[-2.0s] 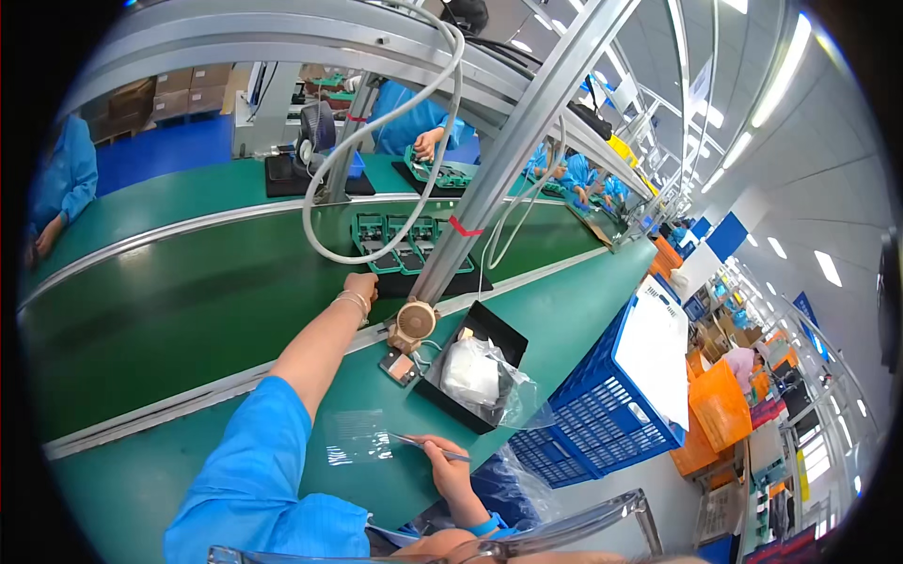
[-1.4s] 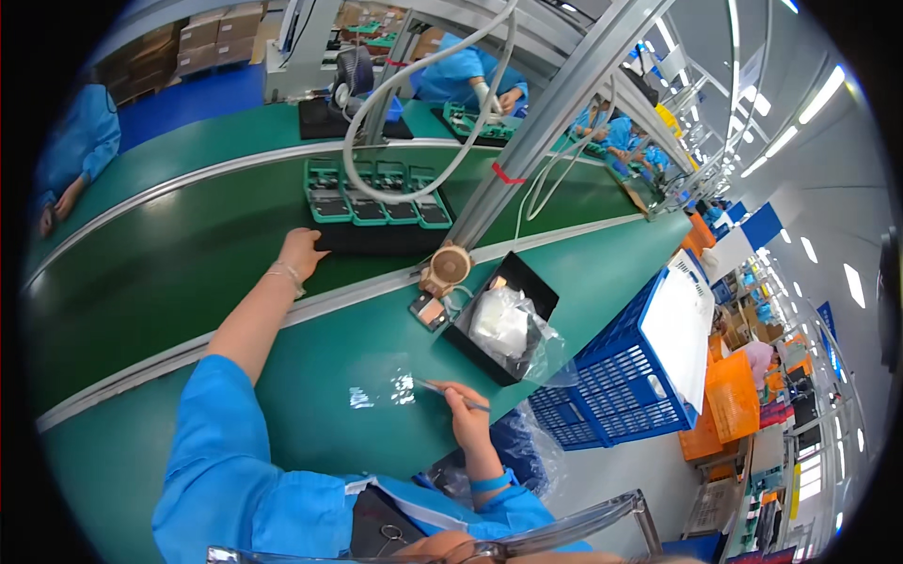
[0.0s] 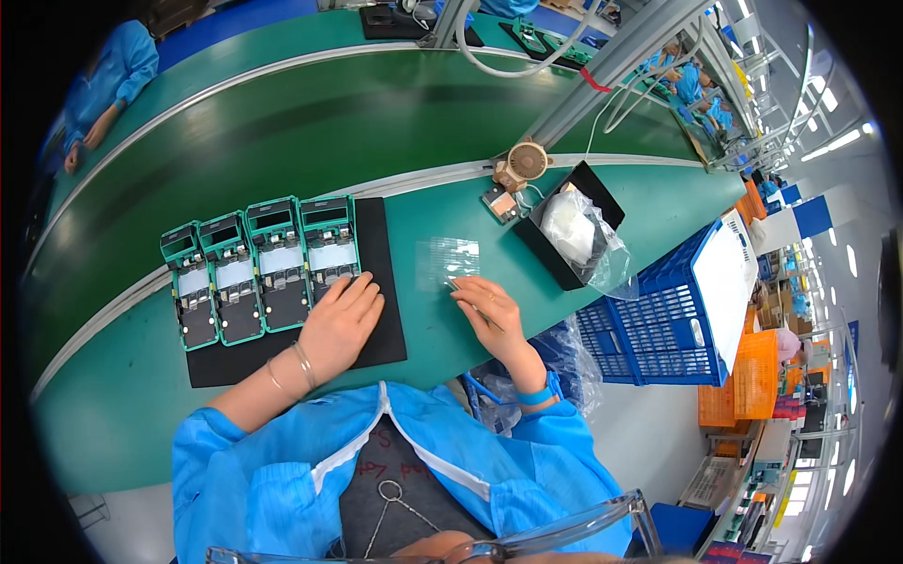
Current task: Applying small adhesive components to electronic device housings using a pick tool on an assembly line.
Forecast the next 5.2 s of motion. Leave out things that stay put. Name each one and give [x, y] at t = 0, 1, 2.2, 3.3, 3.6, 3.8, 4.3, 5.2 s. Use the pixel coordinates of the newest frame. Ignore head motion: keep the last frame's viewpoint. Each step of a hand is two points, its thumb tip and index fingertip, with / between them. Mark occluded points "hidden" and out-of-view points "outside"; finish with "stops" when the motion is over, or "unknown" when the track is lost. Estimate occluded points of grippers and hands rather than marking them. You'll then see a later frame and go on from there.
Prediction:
metal tweezers: [467, 300] [428, 276] [342, 272] [460, 293] [466, 298] [465, 296] [353, 277] [293, 275]
left hand: [367, 326]/[379, 295] [418, 340]/[423, 300] [325, 297]/[323, 271] [388, 330]/[391, 291] [427, 346]/[438, 303] [430, 344]/[437, 303] [295, 289]/[294, 272] [276, 296]/[273, 273]
right hand: [460, 304]/[457, 295] [425, 288]/[419, 274] [350, 286]/[339, 273] [453, 298]/[447, 285] [458, 301]/[454, 287] [458, 298]/[453, 285] [354, 296]/[342, 281] [301, 293]/[284, 276]

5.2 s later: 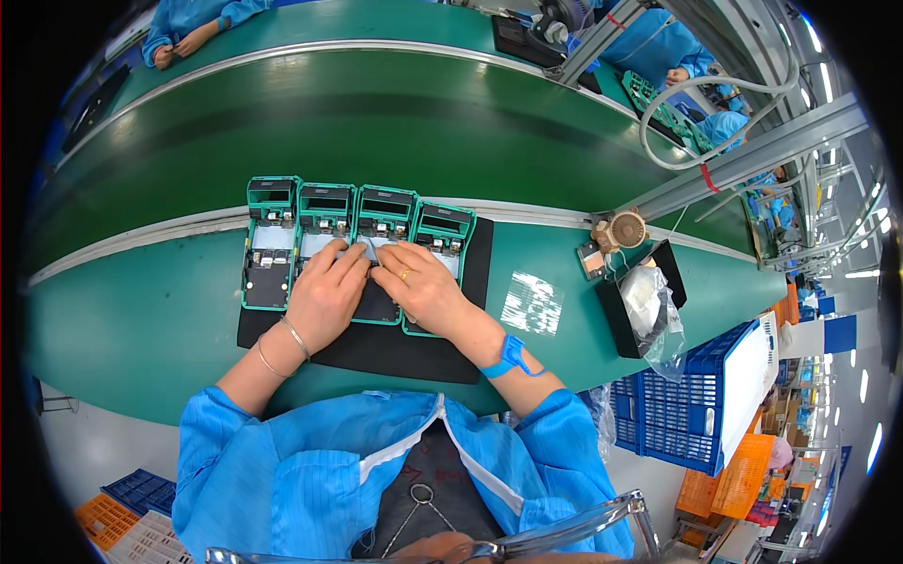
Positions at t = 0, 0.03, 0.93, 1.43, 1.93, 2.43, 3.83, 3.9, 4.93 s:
metal tweezers: [387, 268] [387, 268] [540, 330] [537, 330] [413, 292] [333, 260] [537, 330] [535, 329] [346, 282]
left hand: [360, 282]/[365, 259] [360, 281]/[365, 259] [463, 360]/[485, 335] [489, 371]/[507, 339] [334, 282]/[339, 268] [303, 277]/[309, 257] [447, 340]/[469, 315] [468, 352]/[493, 326] [259, 266]/[260, 251]
right hand: [389, 288]/[378, 267] [389, 289]/[378, 267] [532, 333]/[533, 323] [528, 332]/[529, 322] [408, 306]/[402, 292] [330, 278]/[323, 265] [531, 329]/[532, 319] [528, 330]/[529, 320] [339, 294]/[331, 282]

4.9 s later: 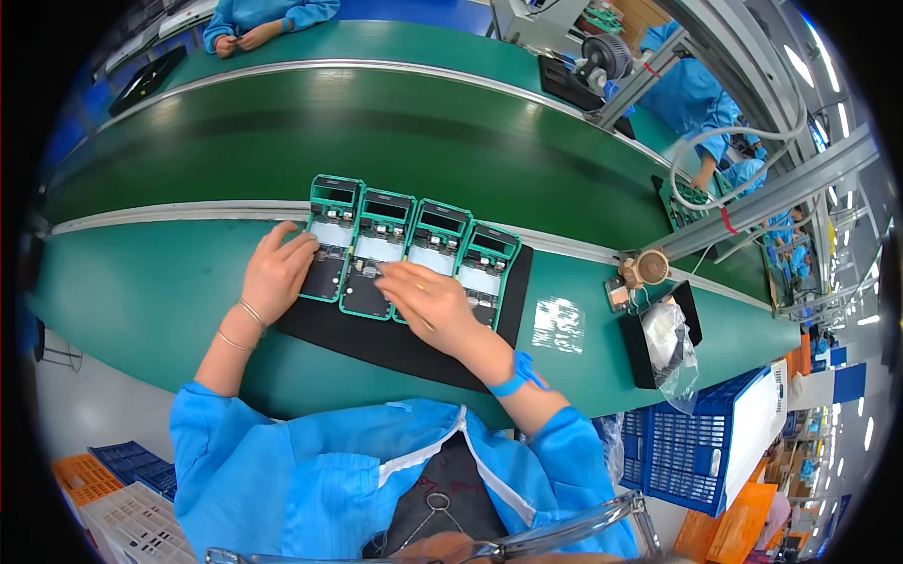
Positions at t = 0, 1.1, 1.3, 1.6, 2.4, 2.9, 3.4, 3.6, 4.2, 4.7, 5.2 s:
black tray with four green device housings: [409, 278] [409, 278] [409, 278] [409, 278] [416, 281] [427, 199] [373, 101] stops
metal tweezers: [398, 285] [334, 250] [334, 252] [333, 251] [582, 338] [578, 347] [573, 343] [567, 337] [566, 305] stops
left hand: [311, 259]/[315, 245] [307, 261]/[316, 240] [307, 262]/[315, 240] [305, 262]/[317, 239] [335, 306]/[345, 275] [377, 269]/[399, 235] [459, 291]/[484, 271] [458, 303]/[479, 286] [463, 292]/[480, 276] stops
right hand: [389, 295]/[384, 282] [338, 269]/[325, 249] [336, 272]/[324, 251] [337, 272]/[326, 251] [578, 335]/[575, 324] [570, 338]/[566, 327] [565, 333]/[560, 322] [562, 330]/[557, 319] [562, 296]/[553, 285] stops

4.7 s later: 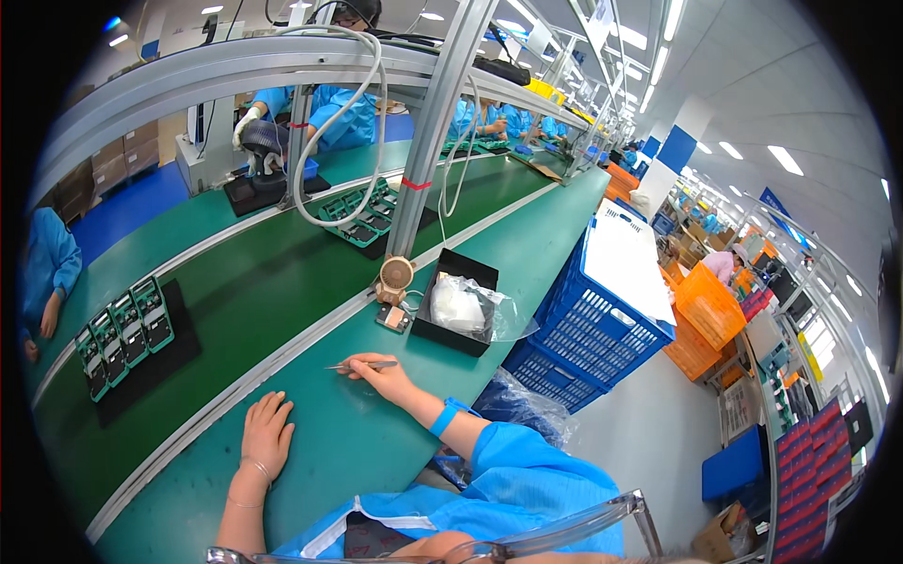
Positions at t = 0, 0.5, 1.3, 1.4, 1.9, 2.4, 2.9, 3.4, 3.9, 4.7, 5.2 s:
black tray with four green device housings: [367, 217] [367, 217] [367, 217] [367, 217] [367, 217] [350, 227] [337, 231] [256, 323] [259, 455] stops
metal tweezers: [363, 365] [362, 364] [364, 365] [366, 364] [434, 360] [431, 365] [430, 370] [432, 364] [424, 376] [417, 415] [410, 427]
left hand: [289, 428]/[288, 406] [290, 428]/[288, 407] [291, 428]/[290, 407] [291, 428]/[290, 407] [286, 332]/[296, 331] [322, 253]/[321, 262] [320, 251]/[314, 262] [209, 377]/[209, 372] [191, 507]/[173, 480] [402, 472]/[387, 427] [399, 476]/[387, 434]
right hand: [352, 362]/[343, 362] [352, 362]/[343, 361] [353, 362]/[343, 362] [355, 361]/[345, 362] [422, 355]/[411, 355] [420, 362]/[411, 362] [421, 366]/[411, 367] [419, 360]/[411, 361] [412, 376]/[404, 376] [415, 420]/[406, 414] [411, 436]/[401, 427]

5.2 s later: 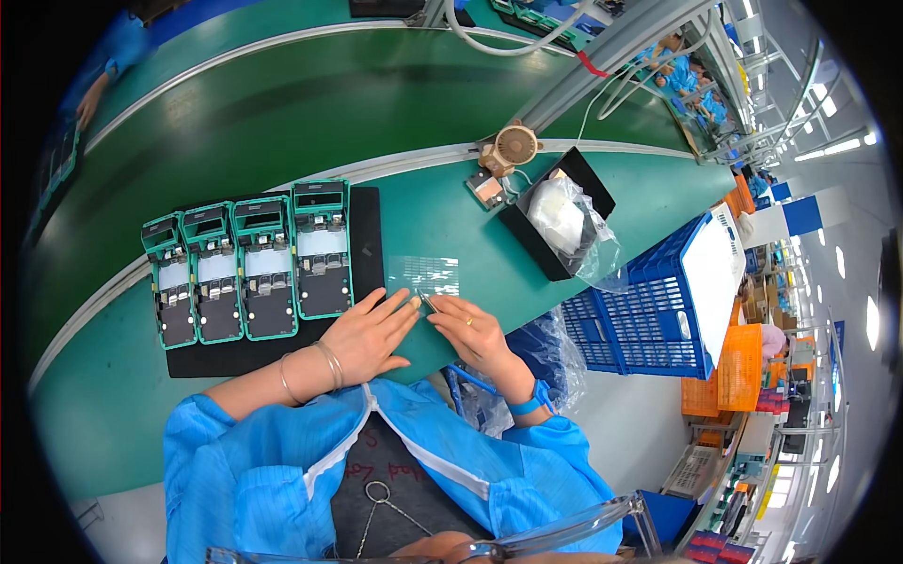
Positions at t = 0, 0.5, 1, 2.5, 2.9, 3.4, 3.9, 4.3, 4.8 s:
metal tweezers: [443, 319] [359, 268] [331, 259] [447, 319] [381, 287] [279, 276] [279, 275] [417, 282] [458, 321]
left hand: [403, 363]/[414, 313] [316, 293]/[317, 259] [313, 288]/[311, 257] [405, 352]/[422, 316] [344, 333]/[352, 309] [260, 300]/[257, 275] [263, 298]/[259, 275] [270, 304]/[268, 277] [410, 351]/[427, 318]
right hand: [439, 328]/[434, 315] [365, 286]/[356, 271] [343, 277]/[327, 263] [445, 330]/[441, 317] [384, 306]/[377, 293] [290, 295]/[273, 280] [290, 296]/[273, 281] [407, 289]/[402, 277] [454, 331]/[451, 319]

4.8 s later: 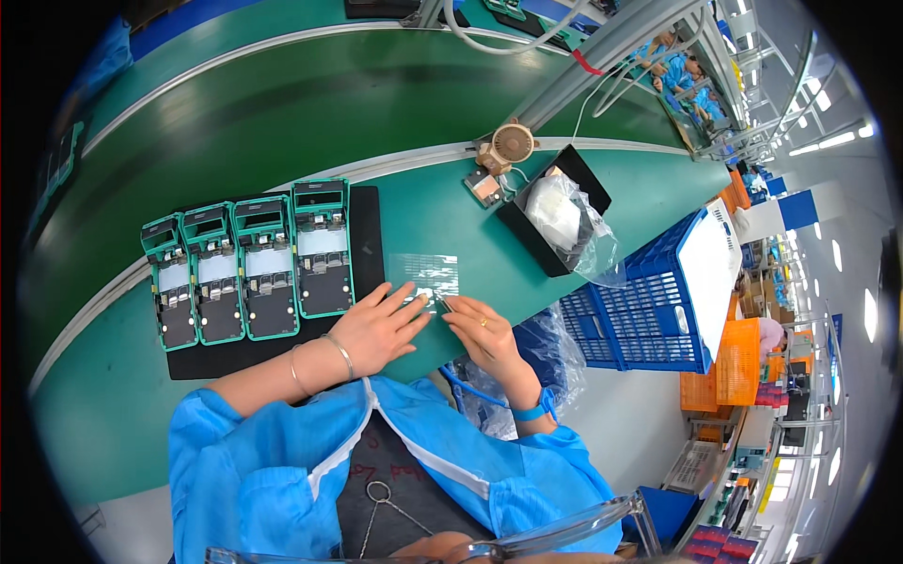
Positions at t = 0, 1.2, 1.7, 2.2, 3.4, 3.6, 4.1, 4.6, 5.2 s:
metal tweezers: [457, 317] [230, 282] [228, 282] [244, 282] [458, 319] [439, 301] [216, 314] [184, 289] [183, 290]
left hand: [411, 348]/[426, 315] [212, 303]/[210, 282] [211, 305]/[210, 283] [214, 304]/[214, 281] [409, 347]/[428, 317] [406, 349]/[425, 321] [168, 311]/[166, 294] stops
right hand: [453, 327]/[450, 315] [240, 305]/[221, 292] [240, 305]/[221, 286] [257, 301]/[238, 284] [452, 325]/[447, 313] [430, 306]/[423, 293] [224, 328]/[209, 319] [194, 304]/[177, 294] [195, 307]/[177, 293]

